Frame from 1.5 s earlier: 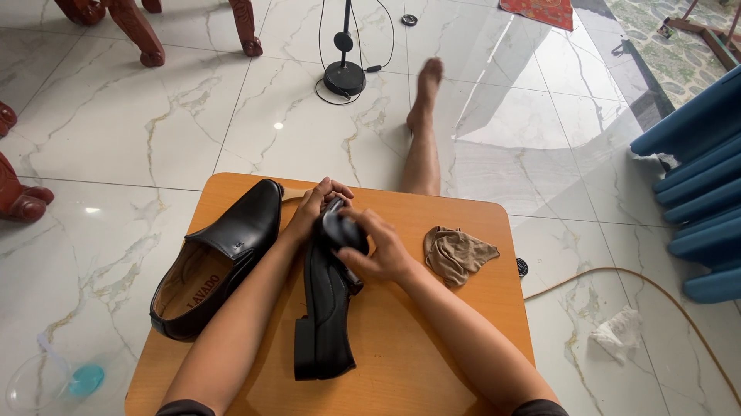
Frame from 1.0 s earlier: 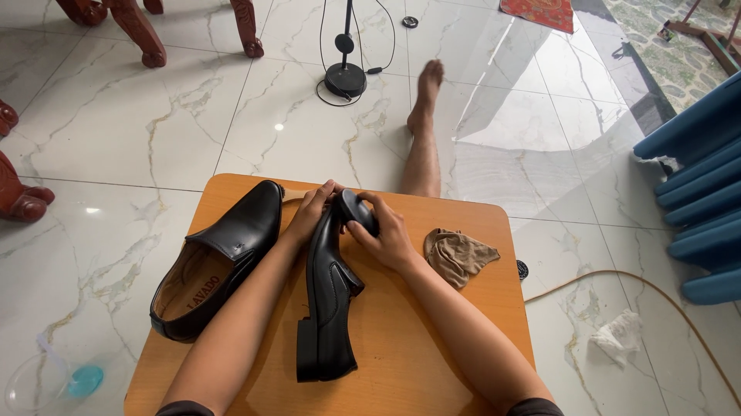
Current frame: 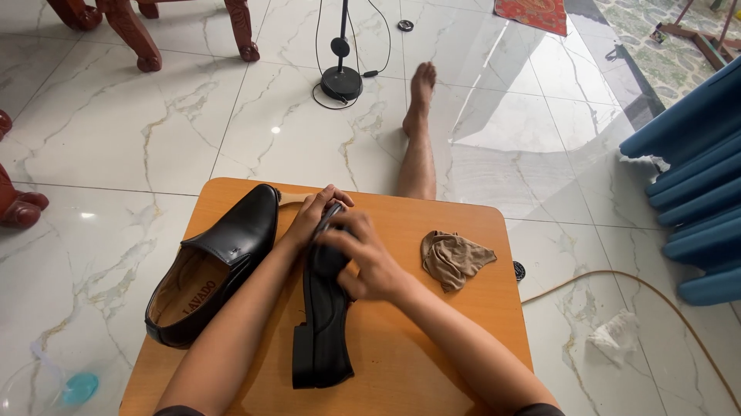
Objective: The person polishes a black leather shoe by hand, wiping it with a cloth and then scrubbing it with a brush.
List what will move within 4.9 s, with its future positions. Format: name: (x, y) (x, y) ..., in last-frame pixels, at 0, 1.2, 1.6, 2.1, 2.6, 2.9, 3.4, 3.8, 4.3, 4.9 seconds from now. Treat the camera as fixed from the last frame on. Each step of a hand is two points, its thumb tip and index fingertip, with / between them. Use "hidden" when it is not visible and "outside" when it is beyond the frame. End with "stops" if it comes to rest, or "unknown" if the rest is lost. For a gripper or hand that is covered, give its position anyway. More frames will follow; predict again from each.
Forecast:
black leather shoe: (324, 298) (325, 283) (323, 292) (322, 297) (333, 291) (330, 291) (335, 287) (339, 284) (331, 292) (330, 293)
small black shoe brush: (339, 248) (296, 344) (305, 335) (312, 334) (300, 320) (318, 303) (295, 355) (295, 351) (320, 316) (361, 224)
left hand: (331, 186)/(350, 202) (339, 198)/(347, 200) (341, 202)/(349, 202) (337, 214)/(349, 204) (351, 215)/(355, 207) (352, 219)/(354, 211) (350, 217)/(352, 214) (351, 215)/(353, 212) (350, 217)/(353, 213) (350, 200)/(349, 210)
right hand: (336, 269)/(314, 237) (300, 383)/(277, 348) (310, 374)/(283, 335) (310, 378)/(294, 340) (288, 362)/(277, 318) (306, 354)/(291, 315) (290, 367)/(278, 348) (291, 366)/(277, 349) (314, 344)/(313, 296) (338, 253)/(371, 236)

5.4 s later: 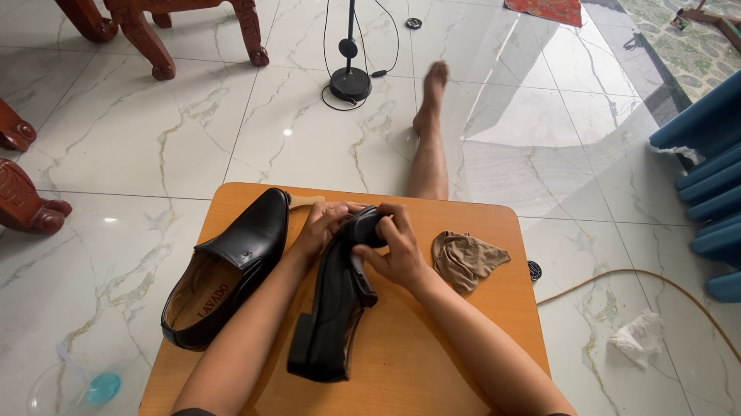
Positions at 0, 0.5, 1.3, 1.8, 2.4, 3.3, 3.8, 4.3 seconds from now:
black leather shoe: (335, 298) (329, 289) (333, 283) stops
small black shoe brush: (368, 229) (380, 219) (390, 199) (385, 200) (387, 198) (392, 197) stops
left hand: (347, 206)/(367, 210) (344, 232)/(366, 211) (343, 223)/(373, 202) (329, 223)/(366, 188) (329, 223)/(366, 189) stops
right hand: (356, 243)/(384, 238) (367, 227)/(392, 224) (382, 214)/(401, 183) (380, 216)/(399, 183) (384, 210)/(405, 179) (387, 211)/(409, 180) (383, 213)/(404, 182) (390, 211)/(413, 181)

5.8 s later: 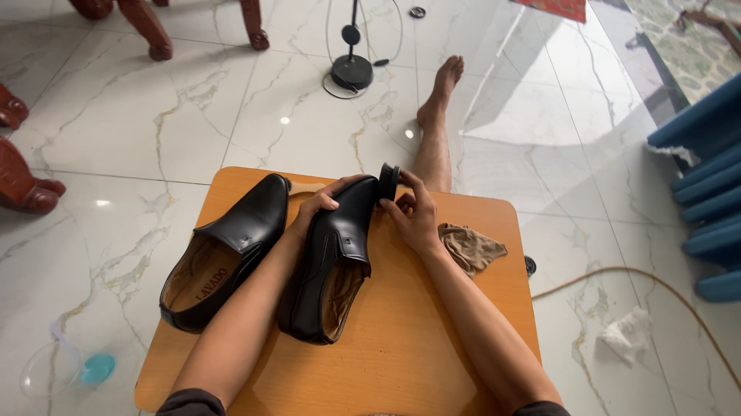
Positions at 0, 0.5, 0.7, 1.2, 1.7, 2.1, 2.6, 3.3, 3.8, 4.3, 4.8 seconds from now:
black leather shoe: (331, 261) (329, 263) (331, 262) (332, 261) (332, 260) (333, 263) (333, 259) (332, 262) (335, 256) (344, 240) (342, 235)
small black shoe brush: (389, 183) (390, 182) (391, 183) (400, 180) (391, 184) (395, 186) (388, 186) (386, 188) (394, 188) (383, 214) (382, 207)
left hand: (332, 207)/(369, 175) (330, 208)/(368, 177) (332, 207)/(370, 175) (332, 207)/(369, 176) (331, 209)/(368, 175) (333, 209)/(368, 177) (332, 207)/(366, 175) (330, 206)/(359, 178) (327, 206)/(356, 176) (342, 195)/(345, 166) (351, 189)/(347, 170)
right hand: (384, 203)/(405, 171) (382, 201)/(407, 167) (384, 203)/(407, 167) (385, 201)/(411, 166) (378, 204)/(403, 173) (381, 204)/(407, 174) (378, 205)/(401, 175) (377, 207)/(395, 178) (379, 206)/(400, 178) (374, 223)/(387, 197) (375, 218)/(385, 196)

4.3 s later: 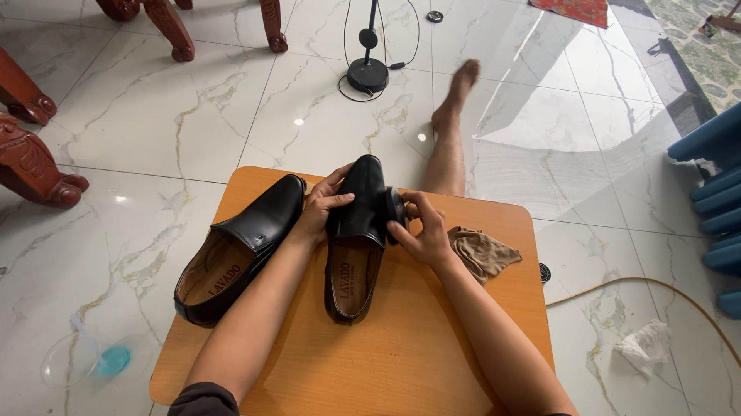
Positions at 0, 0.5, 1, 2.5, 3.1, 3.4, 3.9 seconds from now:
black leather shoe: (354, 239) (353, 234) (358, 250) (360, 257) stops
small black shoe brush: (395, 214) (394, 207) (402, 193) (399, 195) (400, 198) (399, 201) (391, 208)
left hand: (354, 194)/(358, 164) (364, 188)/(360, 169) (374, 201)/(366, 187) (377, 210)/(375, 190) (382, 205)/(379, 189) stops
right hand: (385, 222)/(400, 197) (386, 218)/(397, 196) (392, 205)/(407, 182) (391, 205)/(403, 183) (397, 206)/(401, 187) (390, 213)/(398, 188) (384, 218)/(394, 190)

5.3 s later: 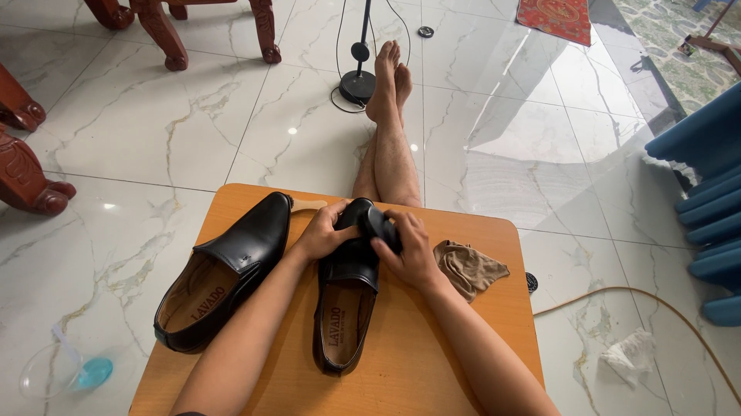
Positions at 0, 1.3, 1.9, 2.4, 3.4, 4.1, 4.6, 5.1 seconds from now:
left hand: (373, 227)/(365, 216) (372, 228)/(367, 216) (371, 228)/(366, 216) (372, 227)/(365, 215) (361, 213)/(355, 216) stops

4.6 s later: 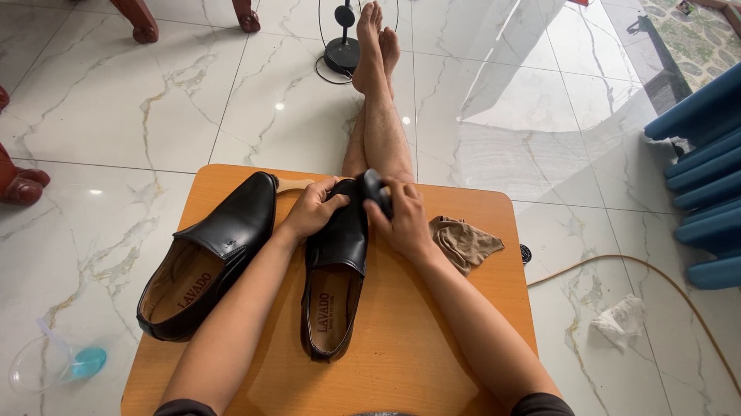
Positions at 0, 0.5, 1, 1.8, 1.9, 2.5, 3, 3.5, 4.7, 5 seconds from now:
black leather shoe: (336, 268) (334, 269) (334, 268) (340, 267) (341, 266) (328, 273) (331, 269) (336, 272) (341, 283) (340, 283)
small black shoe brush: (377, 193) (378, 204) (383, 182) (380, 188) (380, 186) (352, 212) (356, 208) (364, 200) (369, 189) (367, 190)
left hand: (354, 191)/(348, 197) (352, 193)/(346, 199) (352, 192)/(345, 198) (326, 189)/(341, 189) (327, 186)/(341, 189) (326, 176)/(354, 164) (322, 173)/(350, 162) (330, 175)/(356, 163) (347, 184)/(364, 201) (350, 186)/(375, 184)
right hand: (367, 206)/(381, 184) (366, 217)/(376, 187) (377, 195)/(387, 175) (373, 199)/(382, 173) (375, 196)/(382, 172) (350, 229)/(350, 185) (352, 228)/(352, 185) (354, 219)/(359, 180) (363, 212)/(381, 174) (368, 209)/(378, 174)

